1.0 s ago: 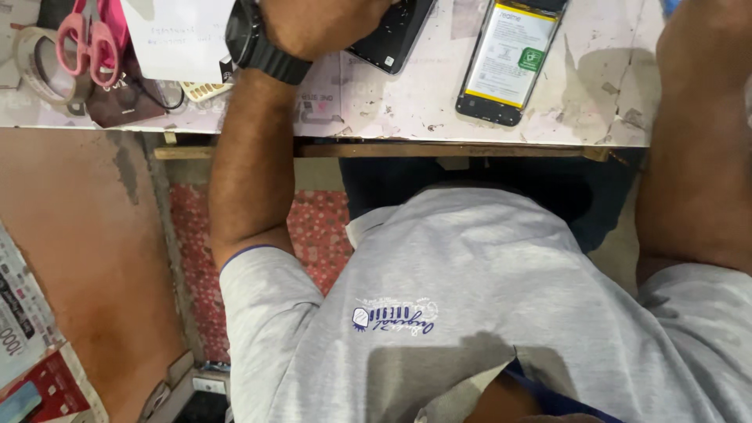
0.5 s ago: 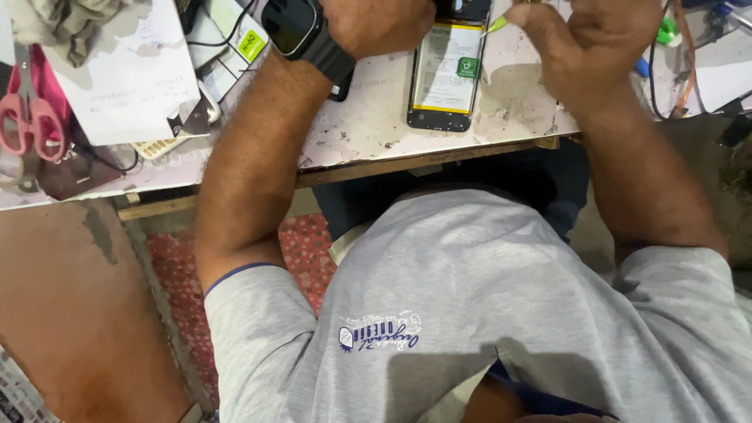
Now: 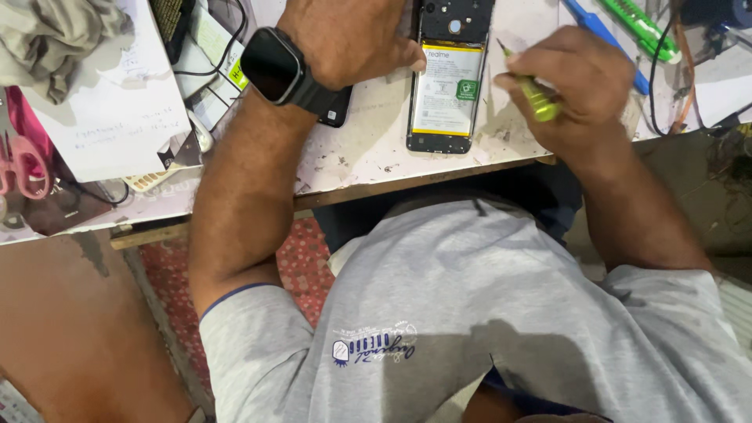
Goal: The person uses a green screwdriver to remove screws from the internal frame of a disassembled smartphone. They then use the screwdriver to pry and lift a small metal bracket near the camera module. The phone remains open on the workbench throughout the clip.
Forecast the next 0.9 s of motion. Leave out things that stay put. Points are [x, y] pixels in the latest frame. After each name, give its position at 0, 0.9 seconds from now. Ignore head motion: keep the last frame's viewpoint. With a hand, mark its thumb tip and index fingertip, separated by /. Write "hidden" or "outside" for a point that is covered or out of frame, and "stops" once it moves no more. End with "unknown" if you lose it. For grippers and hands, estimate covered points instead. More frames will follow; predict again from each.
green screwdriver: [531, 92] [557, 29]
left hand: [417, 55]/[394, 7] [426, 57]/outside
right hand: [496, 76]/[517, 61] [515, 29]/[524, 26]

